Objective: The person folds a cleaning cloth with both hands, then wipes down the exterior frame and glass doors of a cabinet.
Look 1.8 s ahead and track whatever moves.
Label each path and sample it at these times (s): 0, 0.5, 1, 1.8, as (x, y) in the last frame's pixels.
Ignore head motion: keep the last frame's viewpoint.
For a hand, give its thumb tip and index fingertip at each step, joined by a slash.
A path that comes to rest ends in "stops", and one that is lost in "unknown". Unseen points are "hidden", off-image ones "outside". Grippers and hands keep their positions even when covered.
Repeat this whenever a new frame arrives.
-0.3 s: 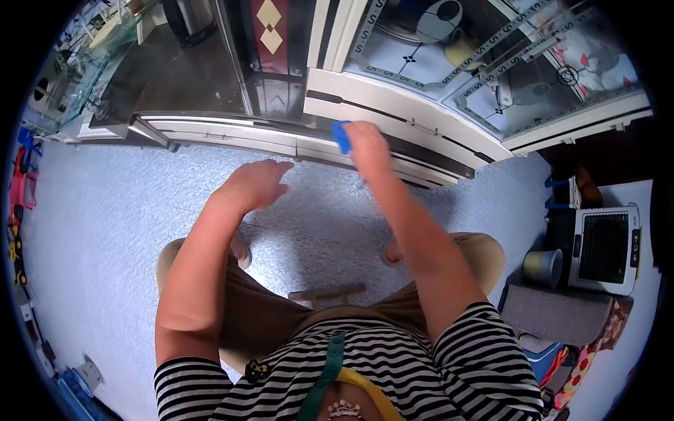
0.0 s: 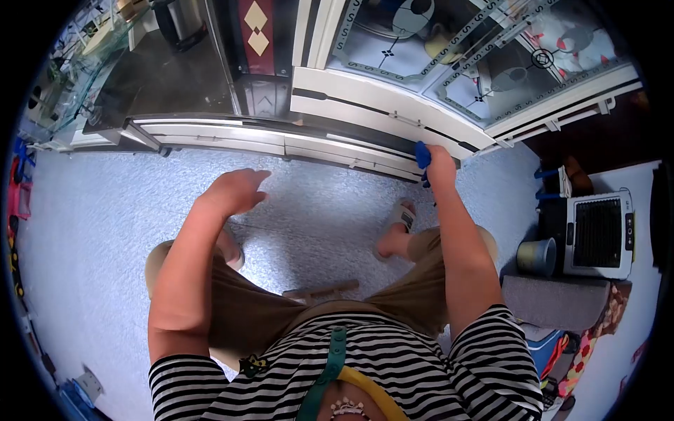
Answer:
blue cleaning cloth: (423, 158) (390, 169) (330, 158) (277, 185)
left hand: (263, 196)/(266, 173) (253, 205)/(258, 179) (268, 193)/(272, 169) (275, 181)/(272, 175)
right hand: (432, 157)/(428, 144) (403, 157)/(409, 160) (344, 144)/(348, 145) (300, 171)/(291, 163)

